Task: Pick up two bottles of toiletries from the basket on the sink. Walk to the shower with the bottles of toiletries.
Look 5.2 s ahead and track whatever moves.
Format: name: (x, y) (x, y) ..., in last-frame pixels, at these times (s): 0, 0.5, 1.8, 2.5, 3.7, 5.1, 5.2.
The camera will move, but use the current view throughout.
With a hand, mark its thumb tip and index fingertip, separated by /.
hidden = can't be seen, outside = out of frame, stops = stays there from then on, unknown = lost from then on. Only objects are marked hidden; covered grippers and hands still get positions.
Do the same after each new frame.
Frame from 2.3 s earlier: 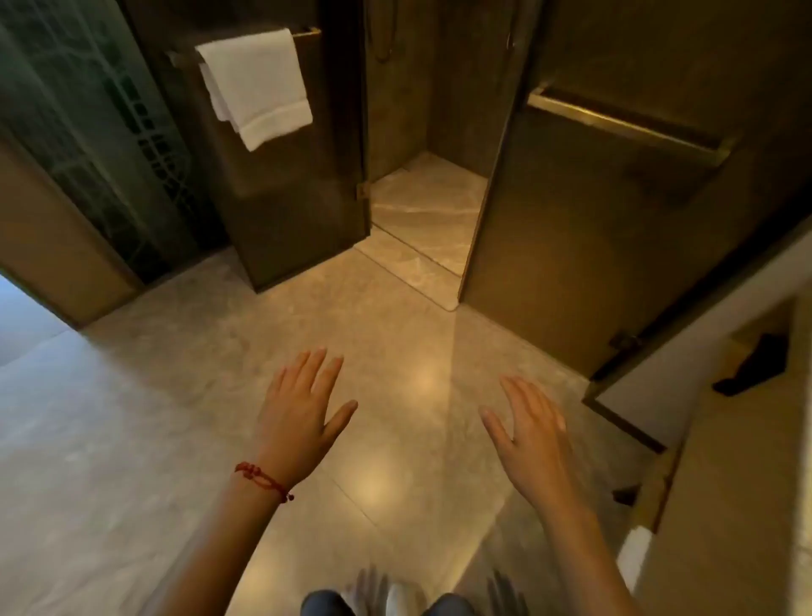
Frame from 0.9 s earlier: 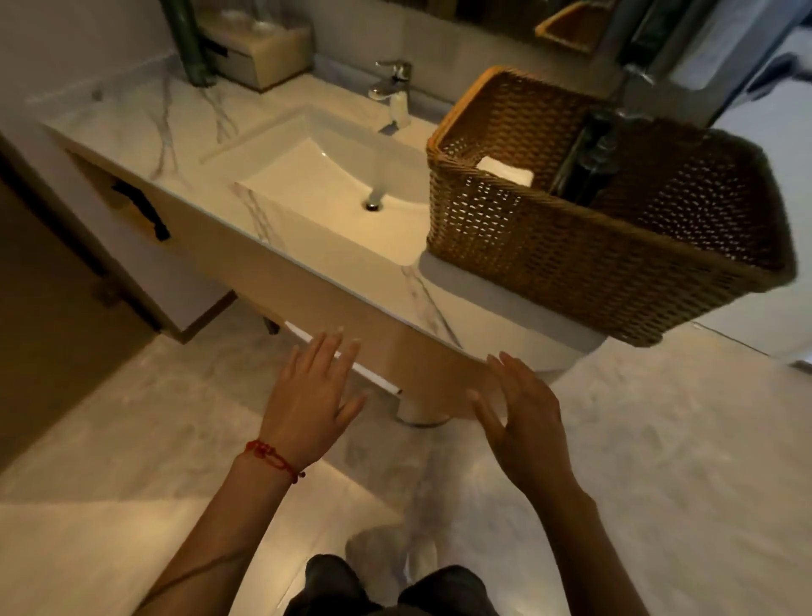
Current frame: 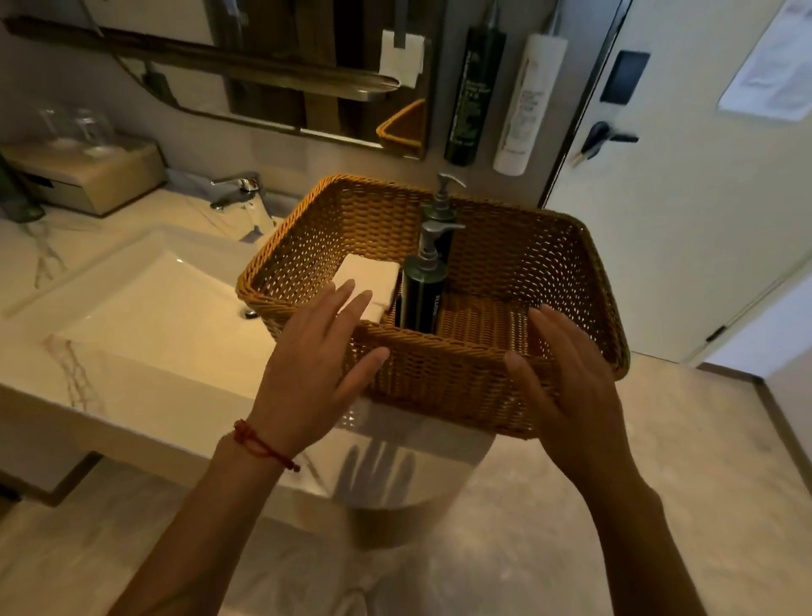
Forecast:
green body cleanser pump bottle: (420, 297) (420, 297) (379, 252) (386, 218) outside hidden hidden
green shampoo pump bottle: (436, 239) (436, 239) (435, 250) (481, 209) (493, 441) hidden hidden
left hand: (389, 346)/(368, 298) (418, 293)/(422, 243) (388, 202)/(383, 216) (390, 156)/(393, 175) (309, 489)/(311, 463) unknown
right hand: (510, 351)/(530, 308) (494, 274)/(509, 244) (425, 234)/(439, 216) (489, 146)/(493, 150) (494, 372)/(471, 377) unknown

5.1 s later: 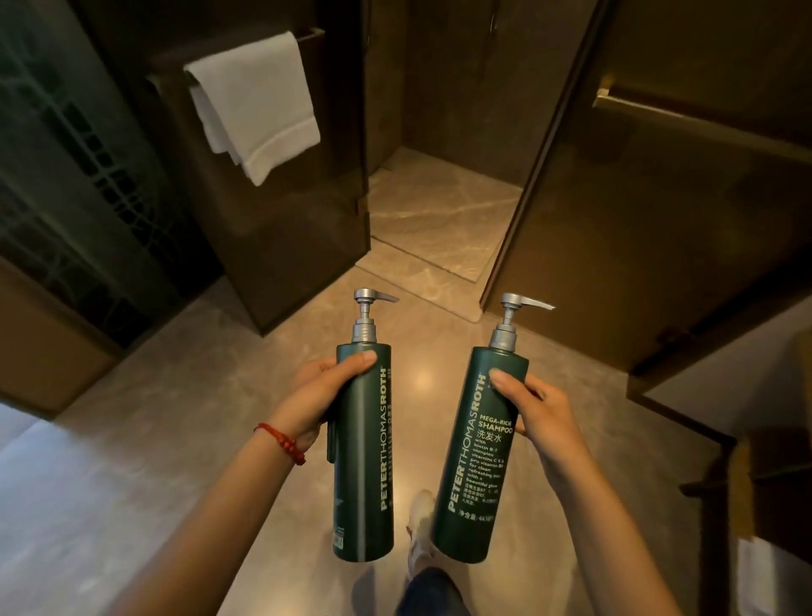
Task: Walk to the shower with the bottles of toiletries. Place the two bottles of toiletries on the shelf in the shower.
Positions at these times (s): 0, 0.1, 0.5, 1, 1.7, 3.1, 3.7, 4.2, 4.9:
green body cleanser pump bottle: (363, 442) (391, 379) (428, 232) (412, 107) (437, 34) outside outside outside outside
green shampoo pump bottle: (481, 445) (489, 378) (499, 239) (464, 109) (478, 31) outside outside outside outside
left hand: (379, 361)/(373, 376) (404, 308)/(396, 328) (435, 181)/(430, 201) (421, 69)/(417, 92) (442, 4)/(440, 25) outside outside outside outside
right hand: (492, 376)/(482, 376) (497, 317)/(487, 322) (500, 197)/(495, 200) (470, 80)/(469, 95) (483, 8)/(480, 19) outside outside outside outside

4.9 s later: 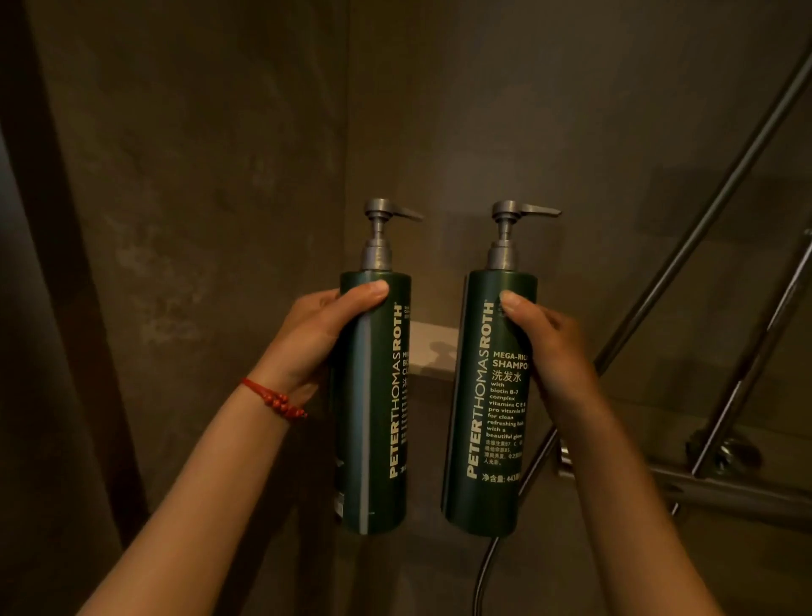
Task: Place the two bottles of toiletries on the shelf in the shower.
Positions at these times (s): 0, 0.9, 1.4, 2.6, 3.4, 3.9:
green body cleanser pump bottle: (373, 391) (391, 246) (397, 257) stops
green shampoo pump bottle: (490, 391) (478, 250) (469, 265) stops
left hand: (385, 298)/(388, 311) (413, 180)/(405, 178) (416, 204)/(413, 198) (399, 283)/(390, 256) (406, 291)/(391, 261) (406, 295)/(394, 265)
right hand: (496, 302)/(481, 322) (477, 187)/(482, 181) (464, 215)/(474, 204) (459, 277)/(475, 254) (460, 281)/(474, 257) (448, 301)/(471, 273)

